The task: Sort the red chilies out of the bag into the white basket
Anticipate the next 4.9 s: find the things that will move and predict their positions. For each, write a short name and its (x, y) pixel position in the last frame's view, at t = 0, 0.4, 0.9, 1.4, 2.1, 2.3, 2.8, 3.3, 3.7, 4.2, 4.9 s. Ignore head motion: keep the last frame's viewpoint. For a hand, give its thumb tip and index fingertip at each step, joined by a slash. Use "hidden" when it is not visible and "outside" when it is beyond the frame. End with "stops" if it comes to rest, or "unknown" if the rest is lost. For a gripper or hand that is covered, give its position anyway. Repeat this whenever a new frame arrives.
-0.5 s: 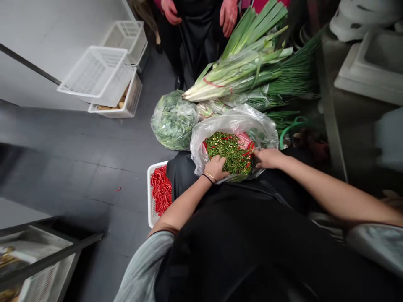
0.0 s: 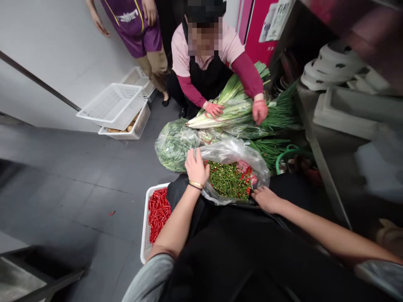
red chili: hidden hidden hidden hidden hidden hidden (237, 177) (235, 198) hidden hidden hidden
red chili: hidden hidden hidden hidden hidden hidden hidden hidden hidden (237, 175) (236, 188)
left hand: (208, 166)/(199, 152) (201, 158)/(201, 163) (201, 160)/(203, 163) (196, 166)/(198, 168) (200, 160)/(195, 158) (230, 192)/(230, 185) (235, 179)/(233, 180) (240, 189)/(237, 189) (226, 176)/(223, 177) (238, 177)/(237, 183) (243, 183)/(240, 192)
right hand: (256, 205)/(252, 197) (262, 179)/(262, 182) (271, 174)/(270, 176) (274, 174)/(265, 168) (243, 183)/(235, 183) (231, 167)/(237, 168) (234, 173)/(237, 169) (234, 177)/(235, 178) (250, 174)/(250, 174) (243, 179)/(245, 181) (241, 179)/(244, 185)

